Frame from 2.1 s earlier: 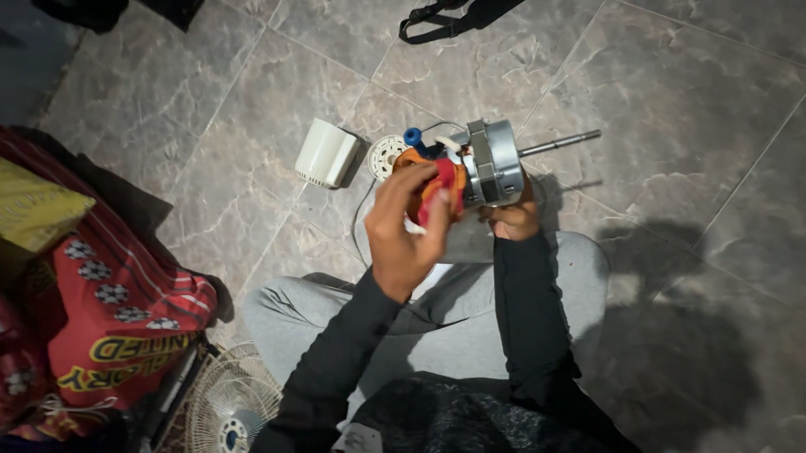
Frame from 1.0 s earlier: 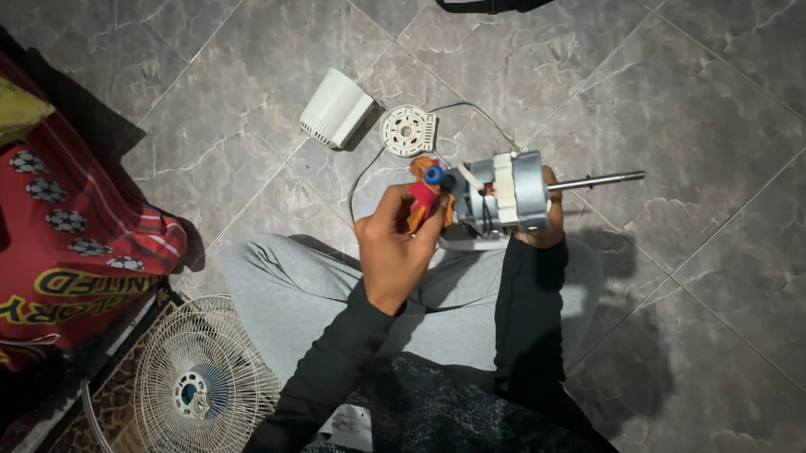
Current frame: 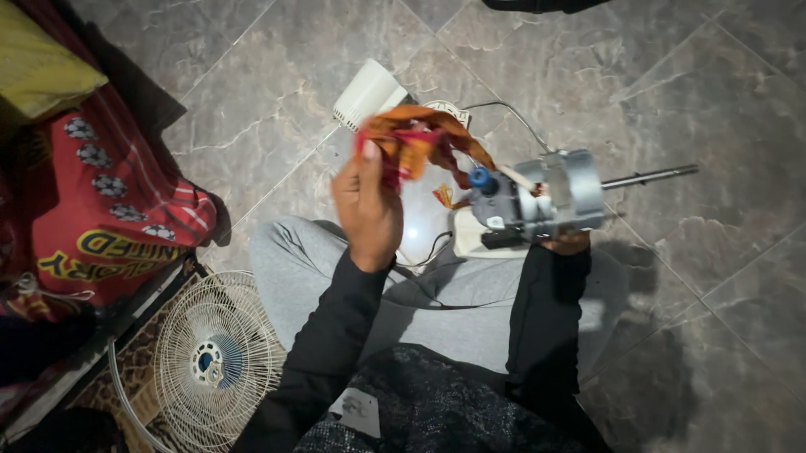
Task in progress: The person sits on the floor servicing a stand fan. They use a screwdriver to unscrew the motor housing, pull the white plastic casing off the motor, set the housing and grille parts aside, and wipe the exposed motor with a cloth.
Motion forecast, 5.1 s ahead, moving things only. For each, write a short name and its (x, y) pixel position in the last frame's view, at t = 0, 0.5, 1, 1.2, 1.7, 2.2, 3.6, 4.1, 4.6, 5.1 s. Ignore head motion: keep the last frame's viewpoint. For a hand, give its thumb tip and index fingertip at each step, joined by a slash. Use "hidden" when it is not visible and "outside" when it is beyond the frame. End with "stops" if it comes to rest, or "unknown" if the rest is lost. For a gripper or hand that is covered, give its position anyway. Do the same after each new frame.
silver fan motor on white plastic stand: (539, 200) (569, 207) (555, 232) (541, 255) (543, 160) (540, 146) (535, 137) (533, 134) (524, 134) (532, 138)
orange and red cloth: (413, 138) (492, 197) (479, 214) (476, 223) (460, 162) (503, 180) (498, 166) (524, 176) (496, 177) (476, 152)
left hand: (380, 159)/(399, 138) (486, 206)/(490, 184) (494, 215)/(465, 225) (469, 242)/(445, 245) (471, 187)/(474, 156) (493, 171)/(482, 134) (515, 192)/(514, 173) (532, 196)/(526, 182) (503, 194)/(492, 178) (480, 169)/(484, 148)
right hand: (541, 215)/(556, 190) (546, 225)/(563, 194) (535, 225)/(556, 187) (527, 243)/(547, 204) (525, 200)/(558, 161) (520, 192)/(542, 163) (520, 191)/(549, 156) (533, 187)/(560, 160) (518, 189)/(539, 165) (516, 189)/(532, 157)

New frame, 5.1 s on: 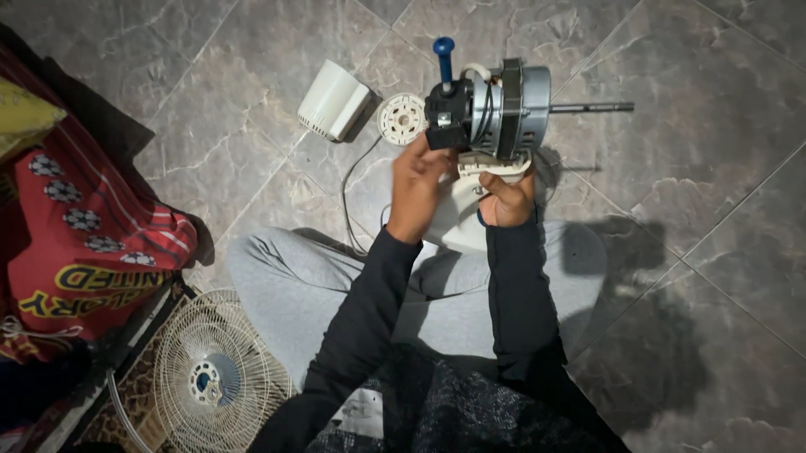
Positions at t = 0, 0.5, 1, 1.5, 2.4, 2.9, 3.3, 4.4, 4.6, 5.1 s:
silver fan motor on white plastic stand: (494, 120) (499, 126) (478, 125) (490, 128) (500, 129) (488, 131) (488, 131) (493, 142) (498, 145) (508, 147)
orange and red cloth: (437, 140) (418, 120) (401, 102) (410, 130) (430, 192) (439, 171) (434, 171) (435, 202) (430, 208) (424, 202)
left hand: (447, 157)/(448, 136) (463, 171)/(467, 146) (405, 154)/(399, 114) (458, 221)/(440, 164) (446, 241)/(435, 202) (457, 200)/(454, 187) (445, 201)/(442, 191) (438, 221)/(435, 216) (420, 206)/(425, 208) (416, 208)/(415, 198)
right hand: (485, 172)/(497, 138) (487, 177)/(498, 142) (476, 177)/(496, 139) (482, 182)/(492, 143) (480, 190)/(500, 149) (471, 189)/(505, 144) (475, 189)/(507, 146) (485, 206)/(485, 172) (493, 210)/(480, 182) (491, 206)/(486, 185)

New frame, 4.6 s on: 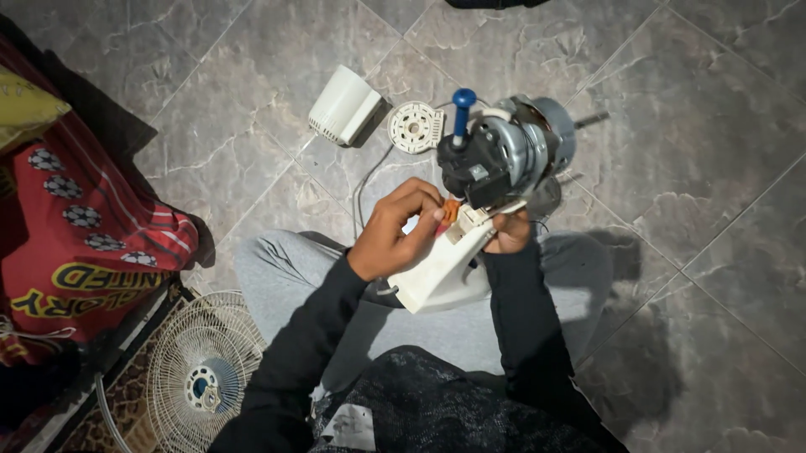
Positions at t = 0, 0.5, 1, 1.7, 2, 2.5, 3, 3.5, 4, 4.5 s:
silver fan motor on white plastic stand: (508, 155) (517, 157) (441, 165) (420, 158) (409, 158) (365, 146) (356, 168) (349, 172) (351, 178) (356, 177)
orange and red cloth: (447, 214) (440, 208) (463, 193) (495, 173) (490, 173) (449, 197) (435, 218) (433, 239) (433, 248) (441, 246)
left hand: (438, 212)/(442, 214) (432, 214)/(431, 204) (451, 226)/(446, 190) (473, 229)/(463, 182) (456, 224)/(450, 184) (383, 228)/(403, 162) (369, 256)/(390, 186) (349, 263)/(407, 206) (346, 270)/(412, 221) (348, 265)/(413, 208)
right hand: (502, 218)/(489, 191) (499, 214)/(494, 193) (455, 213)/(482, 166) (442, 203)/(469, 194) (421, 212)/(459, 194) (466, 206)/(458, 185) (423, 235)/(431, 201) (424, 252)/(437, 229) (424, 260)/(444, 246) (444, 257)/(466, 256)

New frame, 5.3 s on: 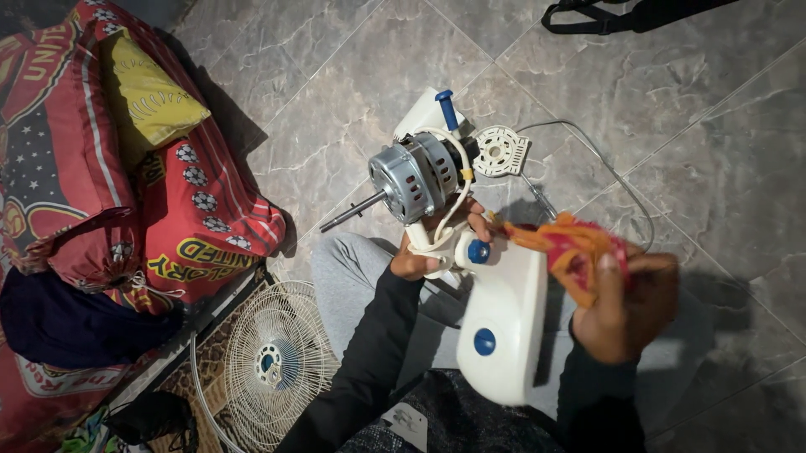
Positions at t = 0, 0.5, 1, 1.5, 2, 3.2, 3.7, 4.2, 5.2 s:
silver fan motor on white plastic stand: (421, 184) (447, 209) (459, 207) (458, 193) (458, 189) (492, 225) (508, 205) (558, 278) (580, 350)
orange and red cloth: (579, 252) (505, 207) (510, 241) (480, 242) (480, 242) (502, 190) (488, 166) (543, 165) (488, 187)
left hand: (434, 265)/(474, 201) (453, 288)/(477, 227) (480, 275)/(487, 238) (481, 264)/(473, 225) (484, 247)/(462, 204) (505, 232)/(499, 208) (545, 237)/(532, 205) (552, 287)/(557, 253) (558, 325)/(571, 293)
right hand: (610, 255)/(621, 267) (503, 225)/(504, 212) (488, 245)/(496, 236) (469, 272)/(462, 272) (467, 268)/(471, 267) (461, 259)/(497, 207) (476, 243)/(494, 175) (569, 164)/(552, 162) (512, 210)/(499, 198)

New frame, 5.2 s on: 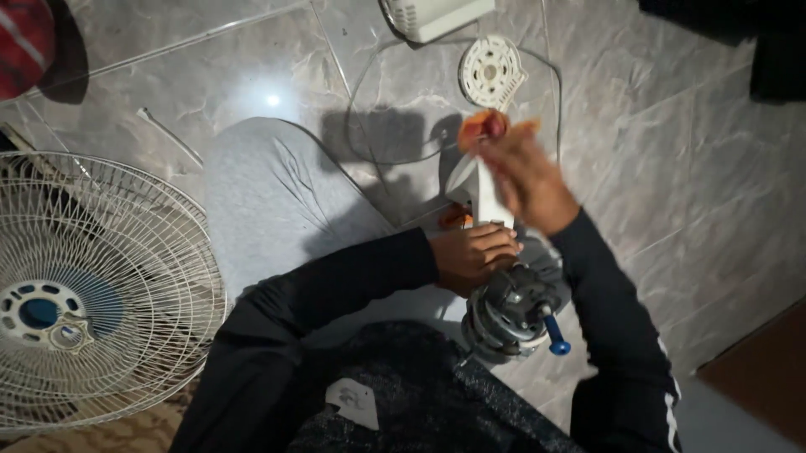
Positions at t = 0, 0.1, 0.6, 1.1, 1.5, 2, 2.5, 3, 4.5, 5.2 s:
silver fan motor on white plastic stand: (511, 307) (513, 308) (519, 305) (533, 285) (533, 280) (517, 279) (503, 268) (473, 241) (461, 137) (635, 151)
orange and red cloth: (489, 130) (494, 139) (490, 174) (501, 110) (488, 125) (515, 139) (515, 154) (513, 134) (527, 195) (527, 195)
left hand: (491, 279)/(516, 259) (491, 277)/(515, 255) (490, 283)/(519, 260) (495, 279)/(521, 249) (498, 280)/(534, 241) (494, 265)/(521, 242) (483, 262)/(509, 239) (464, 256)/(485, 238) (489, 180)/(485, 147) (615, 254)/(652, 204)
right hand: (504, 169)/(500, 151) (514, 178)/(515, 157) (506, 207)/(495, 190) (500, 147)/(503, 145) (523, 124)/(519, 123) (526, 147)/(528, 143) (522, 138)/(521, 137) (502, 161)/(500, 163) (418, 191)/(438, 155) (498, 184)/(513, 160)

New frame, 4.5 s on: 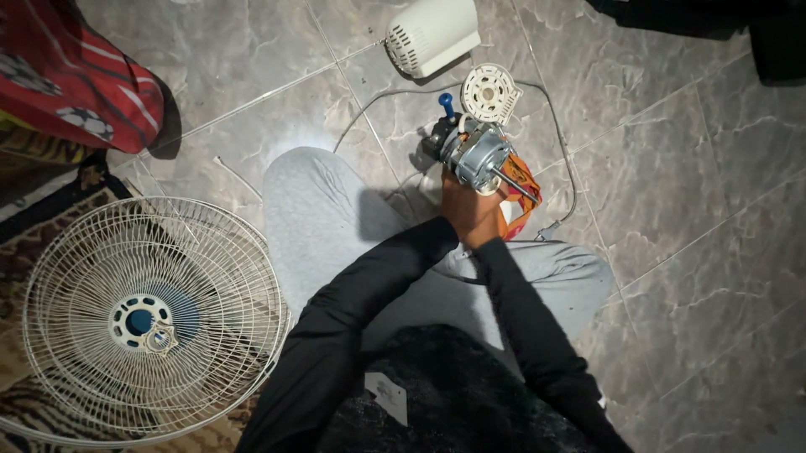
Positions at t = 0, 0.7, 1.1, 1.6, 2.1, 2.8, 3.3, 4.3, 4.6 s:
silver fan motor on white plastic stand: (474, 154) (634, 137) (626, 179) (646, 237) (695, 202) (760, 227) (718, 195) (626, 190) (616, 200)
orange and red cloth: (518, 193) (518, 193) (518, 193) (518, 193) (518, 193) (474, 183) (575, 106) (660, 190) (636, 210)
left hand: (504, 186)/(495, 157) (609, 204)/(622, 147) (662, 248)/(696, 222) (639, 306)/(659, 267) (522, 192)/(529, 137) (465, 169)/(475, 158) (559, 126)/(585, 90) (681, 222)/(770, 183) (659, 245)/(734, 218)
right hand: (442, 209)/(456, 174) (511, 186)/(521, 163) (519, 199)/(538, 171) (563, 210)/(546, 170) (550, 208)/(587, 185) (646, 236)/(631, 205) (576, 224)/(593, 192) (554, 208)/(578, 182) (547, 208)/(577, 195)

